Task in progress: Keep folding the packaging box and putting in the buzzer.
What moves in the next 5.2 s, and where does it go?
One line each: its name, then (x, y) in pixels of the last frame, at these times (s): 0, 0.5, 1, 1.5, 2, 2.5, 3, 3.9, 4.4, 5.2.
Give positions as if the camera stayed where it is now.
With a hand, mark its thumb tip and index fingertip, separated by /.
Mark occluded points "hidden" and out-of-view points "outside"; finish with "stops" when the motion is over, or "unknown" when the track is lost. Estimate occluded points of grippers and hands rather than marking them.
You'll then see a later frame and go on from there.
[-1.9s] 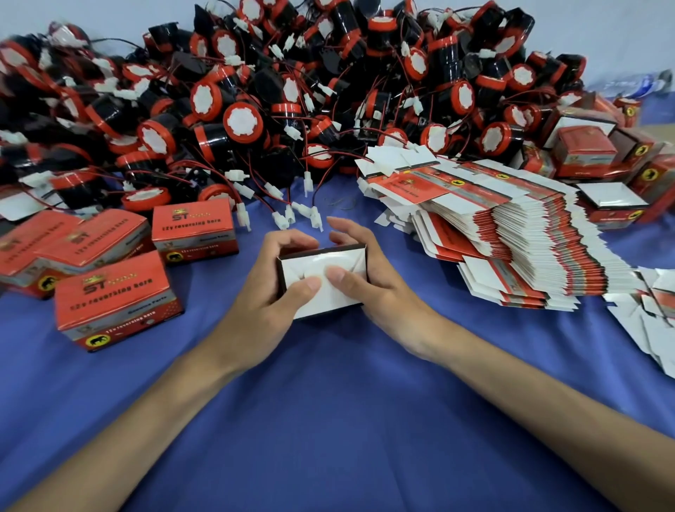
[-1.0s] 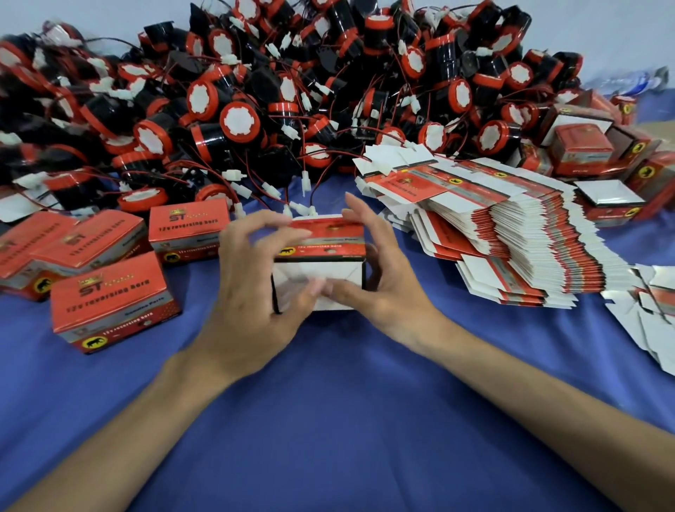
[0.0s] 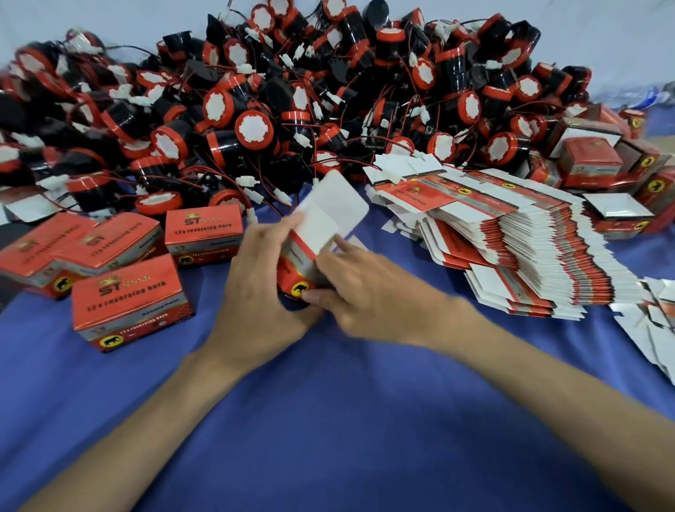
red cardboard packaging box: (311, 259) (286, 243) (287, 242) (302, 244) (312, 236) stops
black and red buzzer with wire: hidden (310, 151) (318, 169) (332, 281) (317, 286) (312, 268) (346, 327) (375, 298) (371, 301) (361, 298)
left hand: (331, 290)/(296, 211) (302, 280)/(257, 231) (302, 273)/(255, 215) (299, 264)/(247, 194) (337, 271)/(332, 272) (337, 297)/(322, 248) (377, 371)/(385, 292) (338, 298)/(340, 244) (332, 294)/(332, 311) (332, 292)/(338, 300)
right hand: (307, 288)/(325, 283) (302, 170)/(302, 145) (335, 156)/(337, 157) (358, 276)/(360, 272) (326, 304)/(341, 304) (393, 241)/(402, 250) (389, 286)/(348, 266) (364, 316)/(348, 257) (367, 325)/(336, 272) (330, 327)/(330, 288)

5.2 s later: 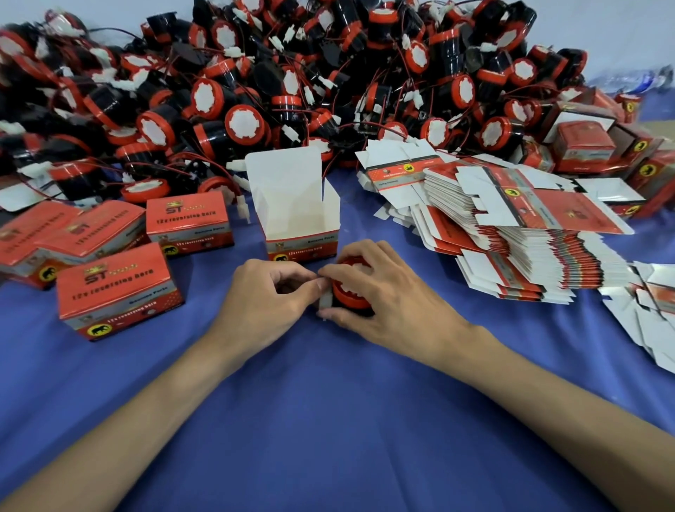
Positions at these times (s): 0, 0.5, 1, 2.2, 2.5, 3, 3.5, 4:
red cardboard packaging box: (298, 226) (298, 226) (294, 244) (294, 236) (291, 238) (294, 236) (295, 234) (307, 242)
black and red buzzer with wire: (352, 285) (354, 283) (279, 186) (288, 216) (285, 225) (291, 237) (294, 240) (307, 234)
left hand: (323, 279)/(328, 287) (302, 253)/(295, 233) (278, 224)/(268, 193) (278, 250)/(259, 221) (276, 249)/(259, 221) (276, 228)/(265, 201) (235, 200)/(222, 189) (237, 197)/(216, 183)
right hand: (321, 314)/(321, 276) (330, 307)/(323, 278) (252, 175)/(241, 158) (289, 231)/(268, 207) (278, 234)/(257, 209) (291, 229)/(265, 232) (294, 227)/(281, 229) (306, 188)/(300, 193)

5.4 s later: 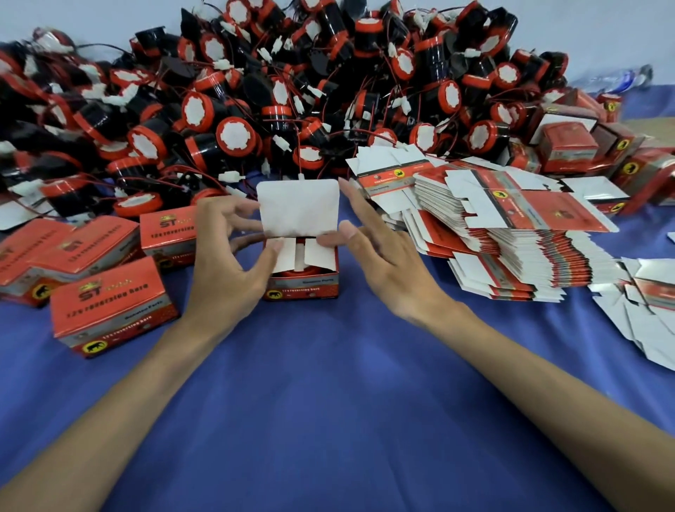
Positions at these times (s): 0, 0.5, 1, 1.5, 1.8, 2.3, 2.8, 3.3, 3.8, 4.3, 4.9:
red cardboard packaging box: (301, 262) (302, 270) (303, 273) (303, 271) (300, 271) (303, 272) (305, 272) (302, 268) (291, 258) (193, 275) (211, 270)
red cardboard packaging box: (524, 202) (524, 202) (524, 202) (524, 202) (524, 202) (524, 202) (524, 202) (524, 202) (524, 202) (522, 191) (523, 188)
left hand: (282, 238)/(257, 201) (304, 255)/(306, 230) (304, 262)/(311, 223) (314, 277)/(314, 233) (305, 269)/(313, 231) (308, 267)/(313, 228) (314, 278)/(310, 230) (297, 264)/(306, 238) (294, 261)/(321, 243) (249, 256)/(261, 245) (298, 269)/(329, 266)
right hand: (340, 223)/(343, 174) (322, 242)/(325, 249) (325, 265)/(325, 235) (334, 267)/(316, 241) (333, 262)/(326, 237) (333, 261)/(326, 240) (336, 274)/(320, 247) (328, 294)/(315, 247) (413, 210)/(425, 168) (475, 204)/(476, 205) (497, 189)/(485, 152)

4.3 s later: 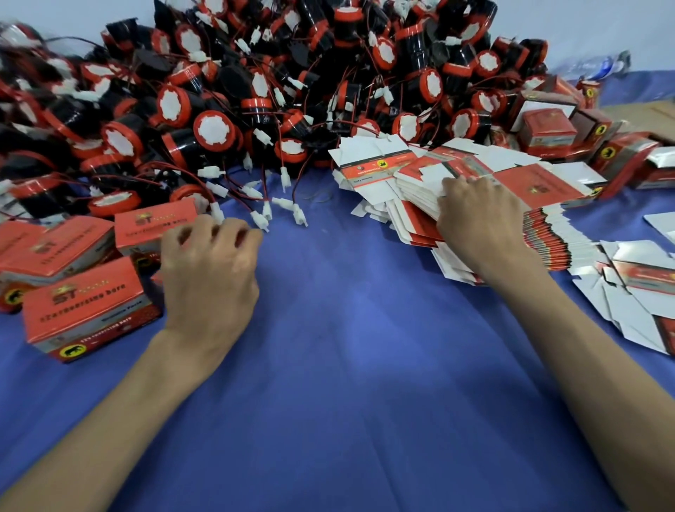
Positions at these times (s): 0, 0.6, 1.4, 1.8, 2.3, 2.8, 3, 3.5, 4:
red cardboard packaging box: (169, 272) (185, 266) stops
red cardboard packaging box: (501, 177) (502, 174) (282, 217) (277, 240) (277, 241) (287, 235) (296, 232) (320, 237) (308, 239)
left hand: (230, 252)/(243, 240) (280, 264)/(312, 259) (310, 258)/(284, 201) (303, 262)/(250, 204) (316, 275)/(265, 235) (288, 262)/(248, 180) (288, 264)/(271, 179) (312, 279)/(306, 209) (333, 290)/(268, 188)
right hand: (457, 193)/(458, 193) (477, 177)/(464, 140) (308, 256)/(293, 239) (301, 286)/(296, 217) (293, 299)/(286, 222) (326, 264)/(305, 191) (340, 262)/(301, 191) (364, 252)/(325, 202) (343, 255)/(316, 199)

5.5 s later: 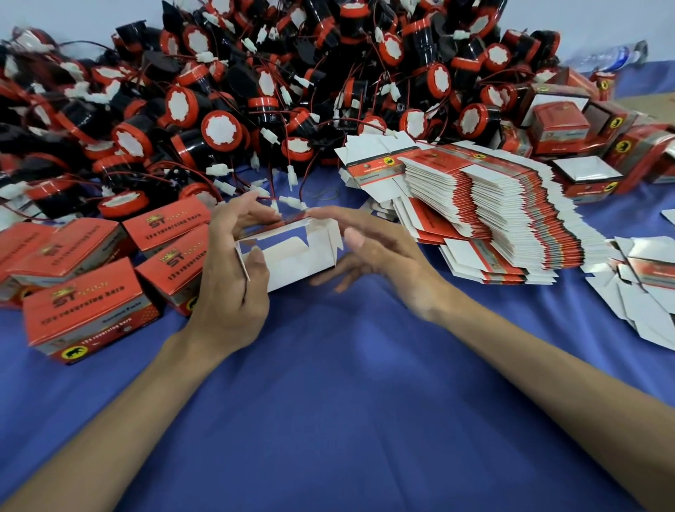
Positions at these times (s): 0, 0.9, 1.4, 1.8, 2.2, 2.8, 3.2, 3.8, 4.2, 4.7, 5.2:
red cardboard packaging box: (290, 251) (295, 257) (300, 261) (300, 259) (304, 259) (303, 261) (305, 259) (301, 248) (300, 247) (298, 246) (294, 252)
left hand: (259, 236)/(257, 191) (296, 248)/(281, 203) (302, 262)/(294, 221) (287, 274)/(297, 222) (307, 272)/(300, 219) (309, 254)/(302, 223) (306, 263)/(295, 234) (305, 254)/(298, 213) (304, 262)/(295, 221) (303, 256)/(294, 229) (299, 251)/(298, 227)
right hand: (338, 232)/(310, 209) (316, 253)/(303, 224) (338, 229)/(307, 218) (315, 266)/(304, 213) (313, 252)/(313, 213) (314, 246)/(319, 222) (318, 244)/(313, 220) (313, 250)/(318, 205) (318, 246)/(321, 204) (301, 256)/(313, 206) (305, 261)/(311, 211)

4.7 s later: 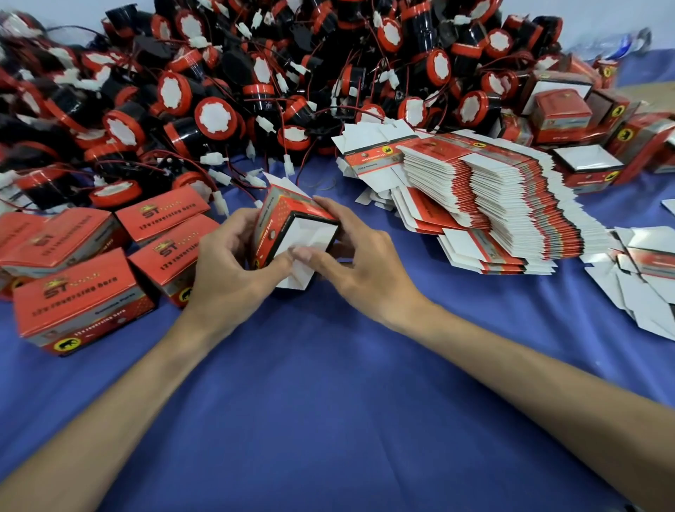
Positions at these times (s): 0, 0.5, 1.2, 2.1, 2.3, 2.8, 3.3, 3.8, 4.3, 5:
red cardboard packaging box: (294, 235) (290, 242) (285, 244) (290, 241) (289, 241) (295, 244) (290, 247) (298, 247) (303, 235) (310, 254)
left hand: (299, 246)/(290, 218) (295, 241)/(294, 217) (291, 256)/(298, 222) (308, 257)/(311, 222) (302, 251)/(303, 218) (297, 266)/(309, 229) (301, 271)/(305, 230) (310, 260)/(311, 222) (313, 235)/(288, 201) (316, 242)/(304, 257)
right hand: (297, 246)/(310, 195) (301, 252)/(307, 200) (302, 247)/(306, 191) (309, 238)/(311, 176) (311, 230)/(299, 196) (318, 225)/(299, 195) (317, 233)/(299, 200) (315, 260)/(300, 202) (312, 256)/(312, 194) (340, 236)/(326, 197)

